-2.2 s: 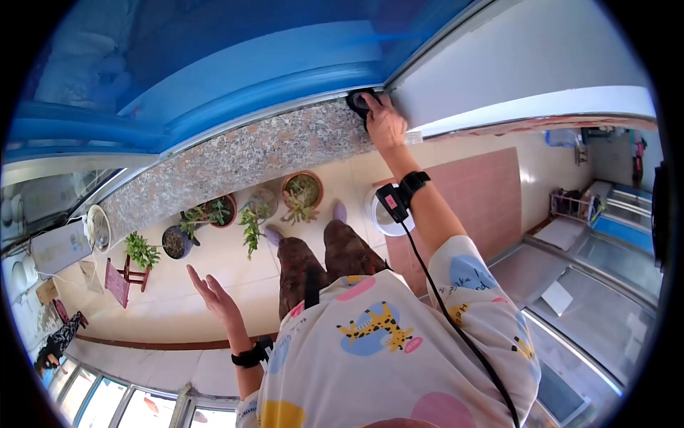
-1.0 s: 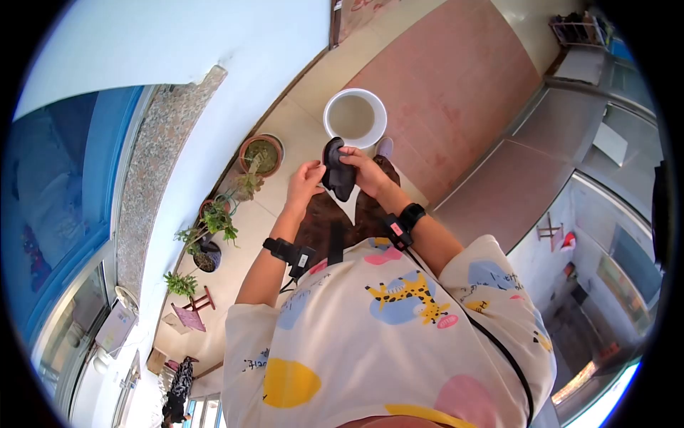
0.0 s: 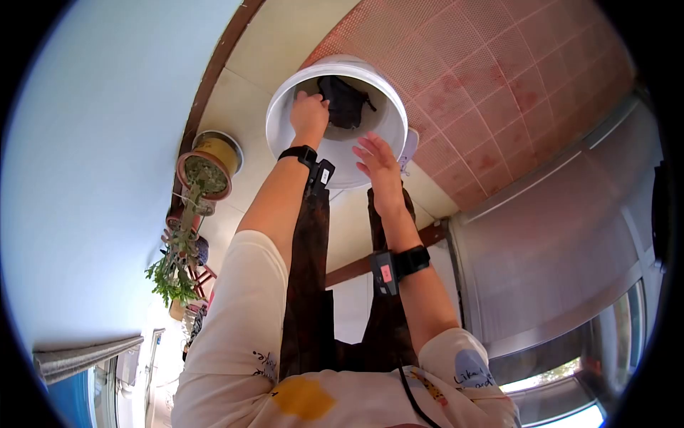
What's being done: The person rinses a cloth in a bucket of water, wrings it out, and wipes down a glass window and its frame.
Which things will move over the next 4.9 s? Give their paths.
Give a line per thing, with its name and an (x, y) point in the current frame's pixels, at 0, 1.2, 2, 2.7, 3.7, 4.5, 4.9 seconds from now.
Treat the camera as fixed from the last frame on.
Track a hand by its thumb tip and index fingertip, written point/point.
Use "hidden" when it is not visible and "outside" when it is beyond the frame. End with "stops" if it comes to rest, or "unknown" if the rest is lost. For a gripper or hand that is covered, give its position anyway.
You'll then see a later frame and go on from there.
pink and dark gray cloth: (343, 102) (347, 104) (336, 165) (358, 103) (336, 146) (339, 167) (341, 178)
left hand: (329, 99)/(321, 99) (343, 104)/(336, 105) (323, 172)/(321, 171) (342, 99)/(330, 93) (326, 136)/(330, 133) (348, 166)/(354, 172) (343, 162)/(357, 174)
right hand: (364, 155)/(365, 140) (367, 151)/(363, 144) (345, 174)/(343, 156) (367, 147)/(377, 136) (344, 162)/(352, 154) (332, 134)/(332, 138) (328, 149)/(320, 141)

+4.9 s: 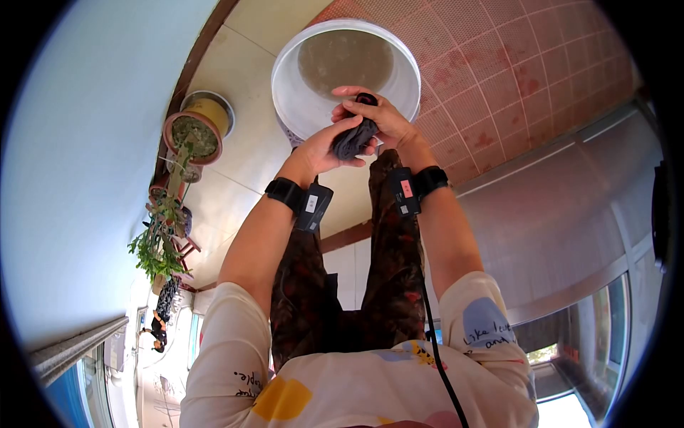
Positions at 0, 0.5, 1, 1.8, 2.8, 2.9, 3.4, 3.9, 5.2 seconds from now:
pink and dark gray cloth: (356, 131) (354, 124) (353, 119) (358, 163) (313, 380) (312, 404) outside hidden hidden
left hand: (360, 113)/(372, 128) (373, 137)/(365, 141) (370, 131)/(361, 136) (380, 174)/(362, 188) (257, 365)/(280, 322) (256, 394)/(293, 353) outside unknown
right hand: (346, 100)/(335, 92) (333, 91)/(324, 95) (332, 91)/(328, 95) (335, 118)/(338, 148) (315, 421)/(304, 411) outside outside unknown

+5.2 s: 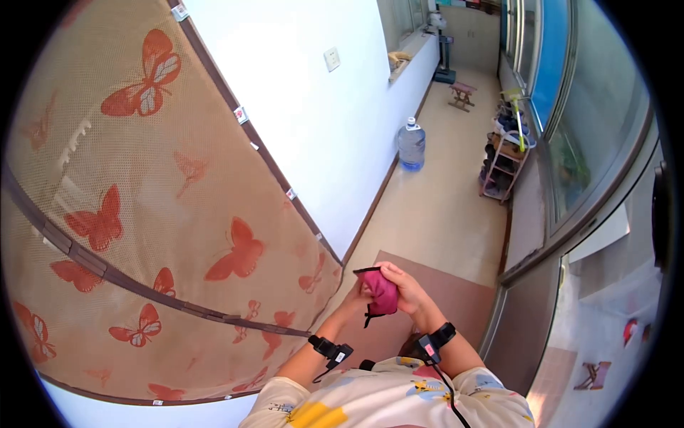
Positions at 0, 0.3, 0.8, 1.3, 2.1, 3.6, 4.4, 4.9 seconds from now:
pink and dark gray cloth: (379, 292) (411, 216) (409, 151) (434, 118) (436, 79) (401, 44) (414, 36) (417, 28)
left hand: (374, 287)/(367, 267) (383, 219)/(388, 214) (393, 139)/(388, 134) (416, 107)/(414, 106) (431, 80)/(429, 81) (412, 44)/(408, 44) (414, 32)/(410, 30) (427, 21)/(425, 19)
right hand: (381, 269)/(371, 268) (438, 181)/(421, 183) (427, 153)/(426, 152) (449, 116)/(446, 118) (446, 77)/(446, 77) (404, 49)/(398, 46) (421, 38)/(415, 37) (414, 31)/(411, 28)

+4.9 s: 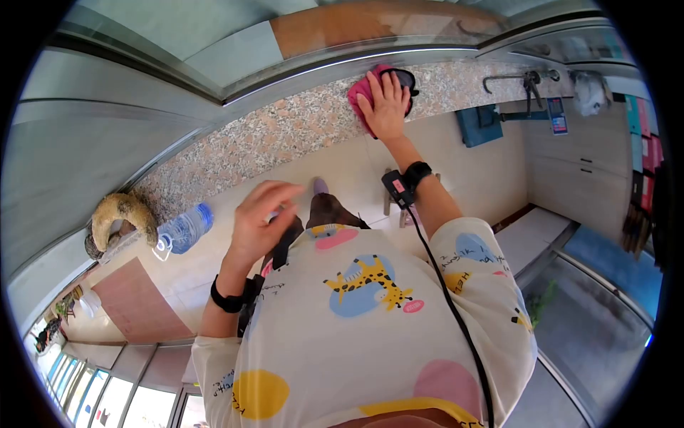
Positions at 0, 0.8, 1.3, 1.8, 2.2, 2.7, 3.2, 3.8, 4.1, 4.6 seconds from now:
pink and dark gray cloth: (382, 96) (264, 150) (393, 98) (468, 82) (430, 88) (417, 56) (387, 56) (262, 92) (234, 104) (127, 143)
left hand: (323, 214)/(335, 197) outside outside (579, 336)/(578, 329) (545, 224)/(553, 218) (293, 162)/(293, 143) (251, 222)/(250, 209) (185, 306)/(186, 297) (169, 302)/(171, 294) (164, 277)/(164, 266)
right hand: (348, 99)/(357, 76) (238, 176)/(229, 159) (370, 89)/(382, 74) (457, 70)/(464, 61) (431, 79)/(437, 66) (445, 52)/(449, 45) (369, 51)/(395, 49) (258, 79)/(293, 75) (254, 89)/(260, 80) (131, 126)/(136, 97)

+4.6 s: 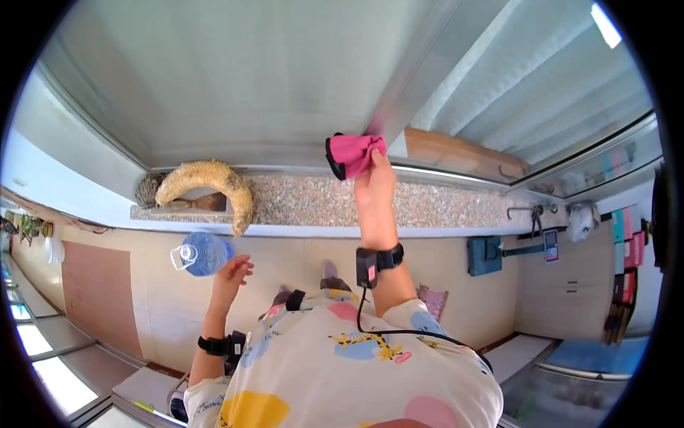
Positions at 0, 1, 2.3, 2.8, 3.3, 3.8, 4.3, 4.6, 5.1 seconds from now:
pink and dark gray cloth: (353, 155) hidden hidden hidden hidden hidden hidden (344, 29) hidden
left hand: (243, 275)/(246, 267) (238, 255)/(239, 245) (350, 161)/(353, 132) (466, 61)/(496, 26) unknown

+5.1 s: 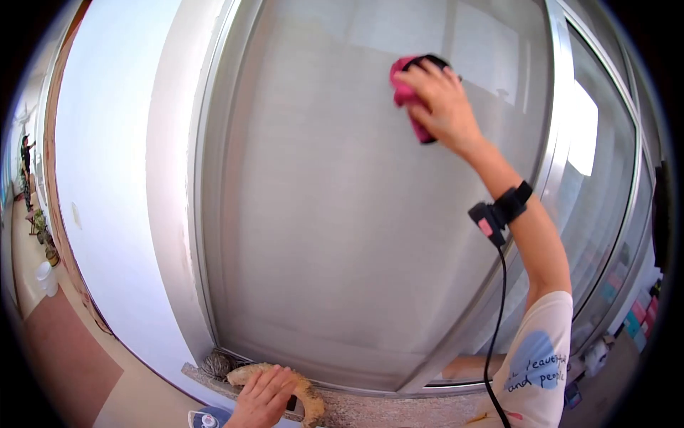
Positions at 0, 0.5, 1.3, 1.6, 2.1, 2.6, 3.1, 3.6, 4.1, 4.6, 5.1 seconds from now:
pink and dark gray cloth: (420, 94) (397, 8) (256, 16) (237, 131) (238, 224) (323, 232) (421, 240) (380, 343) (437, 289) (316, 320) (264, 285)
left hand: (282, 396)/(291, 382) (190, 232)/(194, 201) (194, 239)/(195, 205) (201, 249)/(201, 207) (198, 252)/(198, 206) (198, 241)/(199, 203) (194, 236)/(199, 205) (178, 230)/(185, 208) (229, 272)/(227, 242) (262, 395)/(264, 369) (248, 424)/(251, 403)
right hand: (399, 145)/(382, 122) outside (243, 39)/(236, 18) (251, 96)/(226, 84) (237, 261)/(213, 245) (369, 147)/(368, 115) (432, 222)/(423, 198) (385, 356)/(369, 348) (421, 317)/(415, 302) (317, 330)/(296, 316) (274, 281)/(254, 263)

